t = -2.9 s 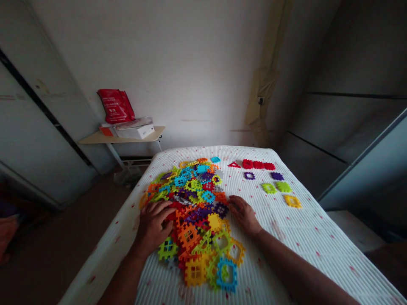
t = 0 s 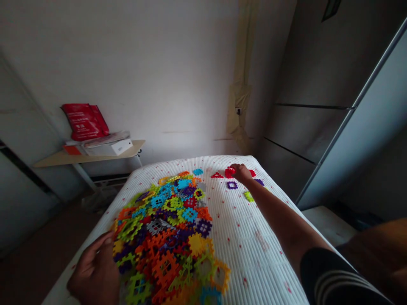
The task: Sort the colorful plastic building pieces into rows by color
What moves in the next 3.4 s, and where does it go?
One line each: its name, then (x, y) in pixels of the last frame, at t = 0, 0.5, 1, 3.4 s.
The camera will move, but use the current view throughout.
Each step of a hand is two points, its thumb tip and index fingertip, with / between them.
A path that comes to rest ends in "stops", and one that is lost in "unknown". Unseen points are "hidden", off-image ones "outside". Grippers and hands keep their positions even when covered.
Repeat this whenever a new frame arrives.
solid yellow square piece: (197, 244) (197, 244) (197, 244) (232, 222)

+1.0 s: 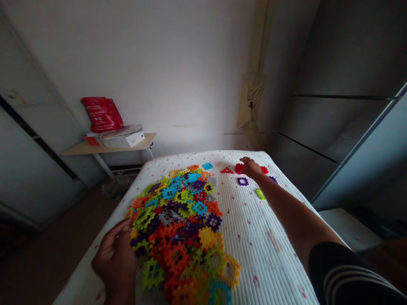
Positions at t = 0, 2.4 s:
solid yellow square piece: (207, 237) (242, 219)
right hand: (241, 169)/(239, 162) (246, 228)/(239, 209)

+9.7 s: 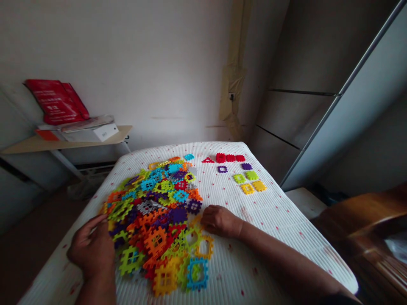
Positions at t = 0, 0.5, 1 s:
yellow window square piece: (199, 223) (216, 211) (218, 211)
right hand: (203, 228)/(206, 229) (222, 205)/(216, 205) (219, 220)/(217, 206)

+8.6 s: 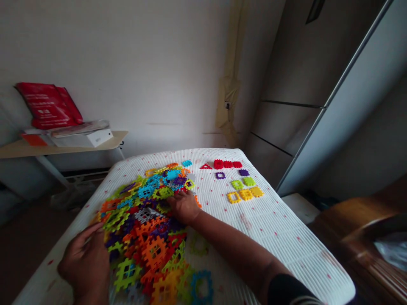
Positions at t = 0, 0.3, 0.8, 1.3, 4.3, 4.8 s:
solid lime green square piece: (164, 206) (180, 204) (209, 207) (213, 210) (249, 180) (249, 181)
right hand: (169, 209)/(169, 203) (183, 210)/(184, 208) (211, 199)/(211, 203) (216, 201)/(217, 205) (247, 184)/(252, 180) (247, 183)/(252, 180)

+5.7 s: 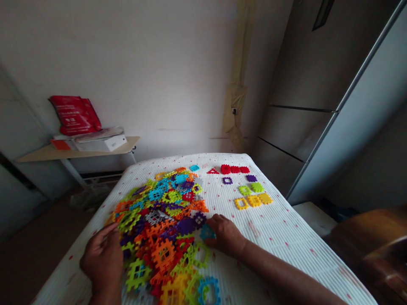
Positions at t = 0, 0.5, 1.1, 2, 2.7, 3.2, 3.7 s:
blue window square piece: (208, 232) (207, 241) stops
lime green toothed piece: hidden (173, 210) (173, 210) (173, 210) (173, 210) (183, 202) (192, 195)
right hand: (208, 242)/(207, 229) (209, 228)/(206, 230) (210, 228)/(206, 231) (209, 228)/(207, 231) (179, 218)/(180, 218) (171, 214)/(171, 213) (196, 193)/(195, 193)

